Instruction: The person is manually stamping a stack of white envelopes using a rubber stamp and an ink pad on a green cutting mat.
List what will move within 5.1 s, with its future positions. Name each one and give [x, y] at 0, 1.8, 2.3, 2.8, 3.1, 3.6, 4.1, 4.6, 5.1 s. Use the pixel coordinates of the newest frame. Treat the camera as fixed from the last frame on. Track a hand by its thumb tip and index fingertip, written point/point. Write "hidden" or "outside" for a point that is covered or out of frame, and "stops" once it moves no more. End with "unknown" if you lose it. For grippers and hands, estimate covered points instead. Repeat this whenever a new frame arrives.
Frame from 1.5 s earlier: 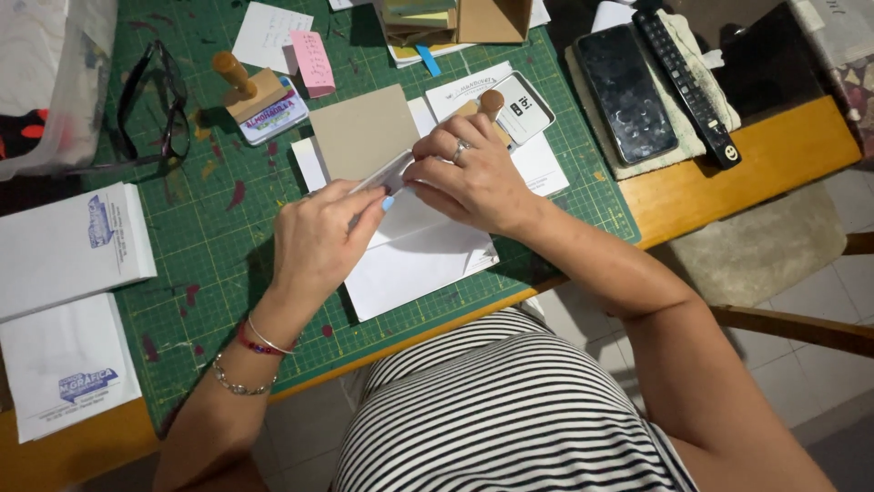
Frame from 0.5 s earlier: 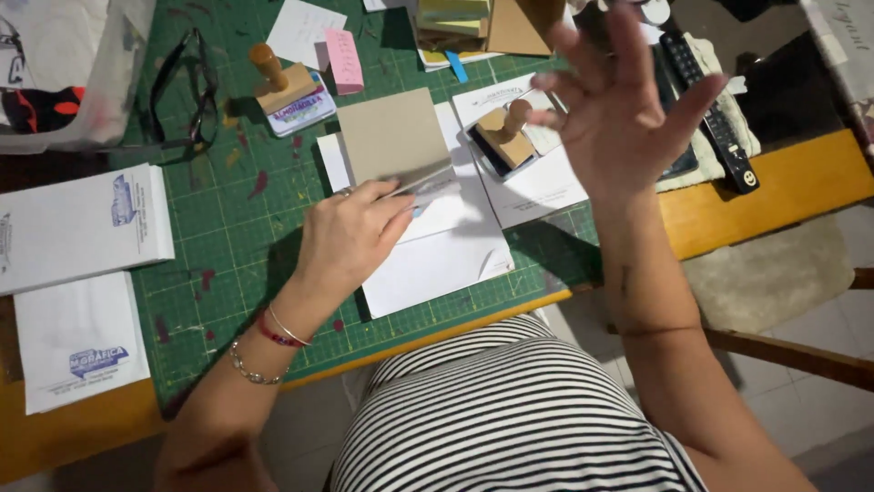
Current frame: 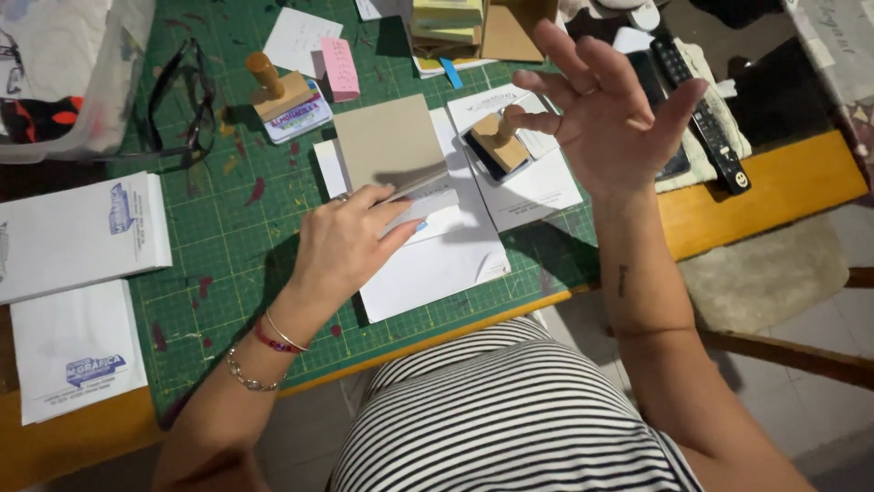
wooden-handled rubber stamp: [500, 139] [500, 139] [500, 139] [500, 139] [496, 139] [495, 140] [492, 142] [490, 145] [480, 138]
left hand: [418, 222]/[406, 204] [404, 215]/[409, 201] [403, 210]/[400, 203] [400, 203]/[407, 189] [400, 201]/[407, 189] [380, 191]/[387, 178] [416, 245]/[412, 201] [370, 196]/[414, 179] [368, 186]/[384, 155]
right hand: [713, 85]/[593, 43] [770, 73]/[745, 3] [697, 52]/[655, 0] [532, 101]/[532, 56] [484, 119]/[505, 113] [493, 115]/[509, 110] [489, 120]/[507, 112] [484, 122]/[504, 115] [487, 134]/[501, 115]

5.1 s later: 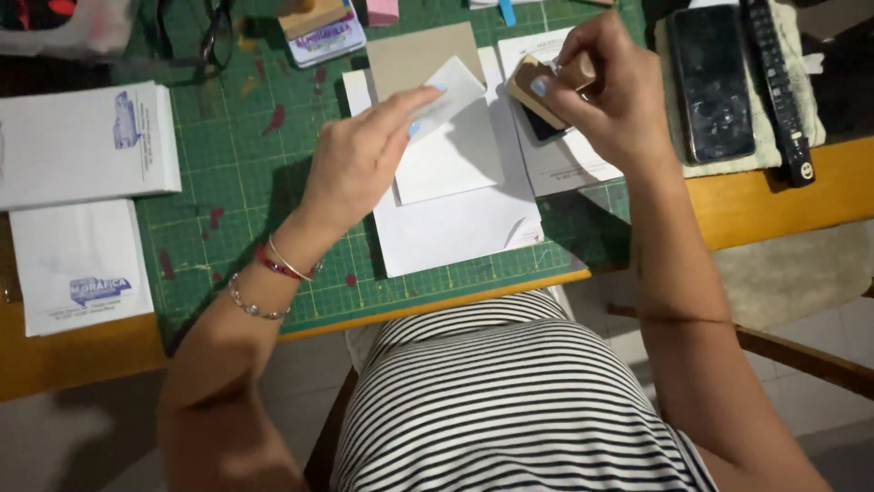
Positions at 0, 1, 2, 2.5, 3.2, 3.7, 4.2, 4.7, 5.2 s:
wooden-handled rubber stamp: [546, 87] [459, 155] [453, 152] [566, 80] [549, 89] [548, 95] [556, 90] [554, 91] [548, 91]
left hand: [406, 129]/[430, 95] [409, 120]/[414, 82] [414, 134]/[446, 116] [426, 142]/[455, 128] [450, 176]/[461, 136] [444, 199]/[463, 140] [443, 199]/[463, 141] [441, 181]/[460, 147] [412, 150]/[448, 146]
right hand: [548, 86]/[569, 64] [462, 150]/[472, 133] [461, 149]/[467, 133] [566, 51]/[593, 52] [552, 61]/[572, 65] [548, 59]/[570, 64] [558, 55]/[578, 58] [555, 58]/[578, 60] [549, 58]/[571, 65]

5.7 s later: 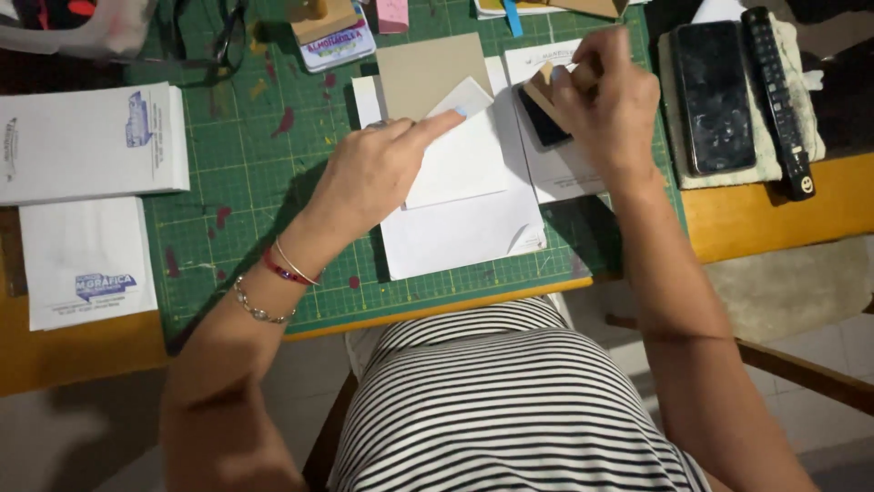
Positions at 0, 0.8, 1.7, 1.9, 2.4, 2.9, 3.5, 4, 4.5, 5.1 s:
wooden-handled rubber stamp: [554, 93] [461, 157] [565, 95] [561, 97] [555, 99] stops
left hand: [409, 138]/[454, 114] [412, 134]/[449, 96] [408, 140]/[453, 127] [409, 150]/[462, 139] [424, 155]/[460, 140] [450, 200]/[463, 146] [445, 161]/[434, 159] [446, 148]/[420, 153] [427, 134]/[434, 136] [432, 137]/[422, 143]
right hand: [566, 73]/[585, 66] [459, 155]/[467, 141] [572, 70]/[592, 64] [568, 63]/[585, 70] [562, 67]/[579, 70] [560, 66]/[585, 65] [562, 66]/[585, 64] [559, 67]/[584, 65] [560, 69]/[580, 72] [558, 70]/[577, 72]

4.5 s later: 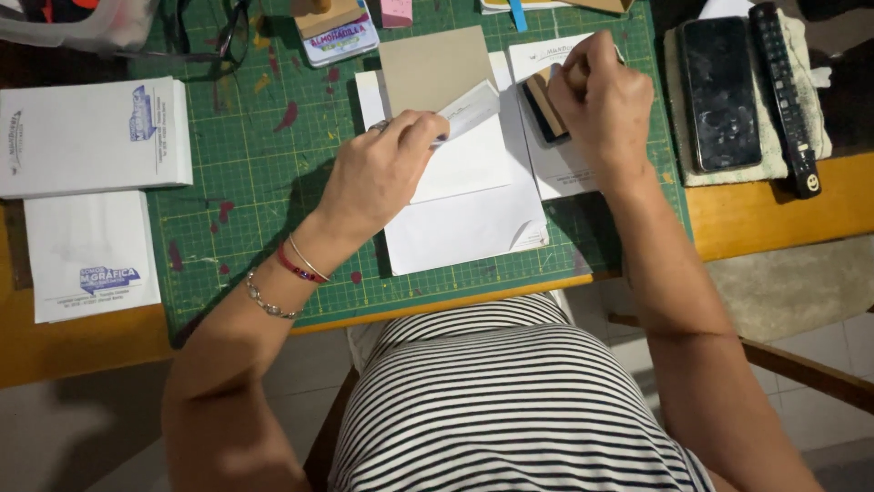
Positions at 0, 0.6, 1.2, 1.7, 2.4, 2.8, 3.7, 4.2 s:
wooden-handled rubber stamp: [553, 97] [552, 97] [549, 99] [474, 152] [460, 154] [531, 117] [553, 94] [552, 96]
left hand: [425, 132]/[432, 134] [430, 135]/[420, 141] [410, 138]/[450, 121] [409, 129]/[447, 108] [413, 127]/[449, 107] [414, 130]/[445, 118] [449, 197]/[456, 136] [446, 184]/[455, 147]
right hand: [559, 66]/[579, 69] [556, 67]/[575, 70] [556, 68]/[573, 68] [475, 152]/[478, 139] [460, 148]/[468, 140] [535, 107]/[546, 93] [557, 61]/[576, 72] [558, 63]/[580, 67]

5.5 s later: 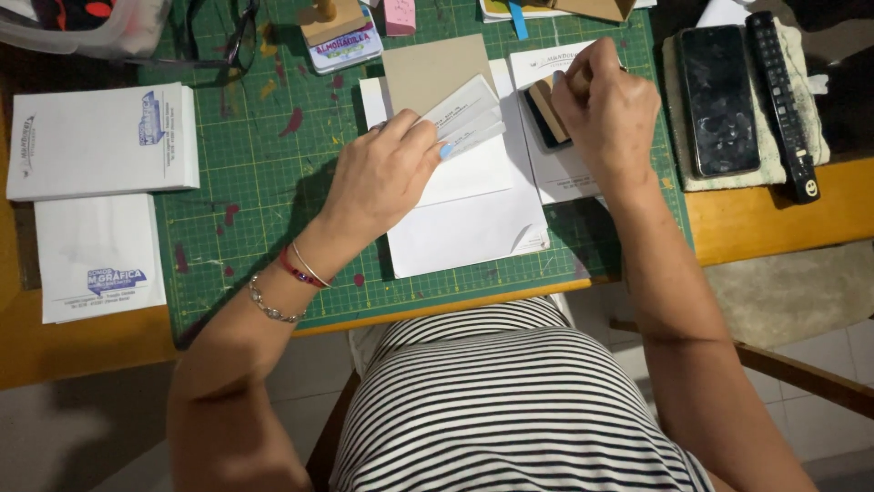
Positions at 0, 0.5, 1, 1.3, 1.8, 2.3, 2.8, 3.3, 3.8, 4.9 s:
wooden-handled rubber stamp: [557, 104] [557, 105] [558, 104] [561, 102] [556, 106] [526, 113] [465, 154] [468, 154] [576, 93] [549, 109]
left hand: [436, 146]/[420, 151] [440, 149]/[431, 148] [445, 160]/[418, 156] [431, 142]/[432, 136] [409, 144]/[468, 123] [416, 138]/[450, 119] [415, 136]/[451, 114] [417, 139]/[456, 119] [416, 146]/[457, 130] [454, 176]/[464, 139]
right hand: [560, 74]/[584, 75] [563, 73]/[587, 75] [561, 74]/[583, 73] [558, 75]/[581, 45] [551, 70]/[577, 79] [521, 117]/[541, 101] [465, 154]/[470, 139] [465, 161]/[471, 140] [581, 59]/[603, 62] [554, 75]/[573, 82]

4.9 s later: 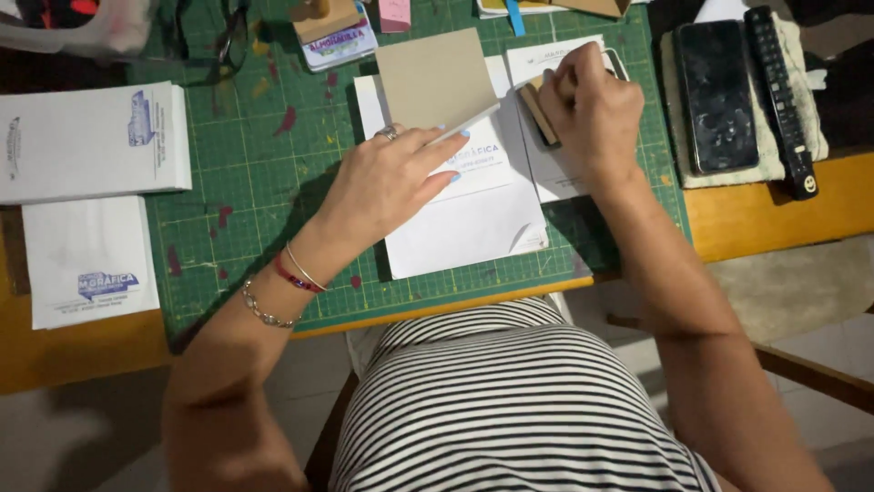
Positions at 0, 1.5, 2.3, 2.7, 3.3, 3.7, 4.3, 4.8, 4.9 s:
wooden-handled rubber stamp: [546, 104] [569, 92] [488, 147] [465, 148] [464, 144] [555, 101] [566, 94] stops
left hand: [450, 173]/[460, 135] [443, 163]/[418, 157] [418, 130]/[429, 103] [413, 124]/[439, 102] [409, 129]/[443, 117] [403, 134]/[444, 116] [414, 135]/[448, 119] [425, 154]/[438, 111] [416, 155]/[442, 117]
right hand: [551, 69]/[570, 77] [572, 56]/[595, 60] [489, 144]/[500, 120] [463, 145]/[477, 123] [461, 149]/[475, 132] [564, 77]/[576, 67] [534, 78]/[596, 27] [380, 175]/[377, 165] [381, 179]/[382, 172]

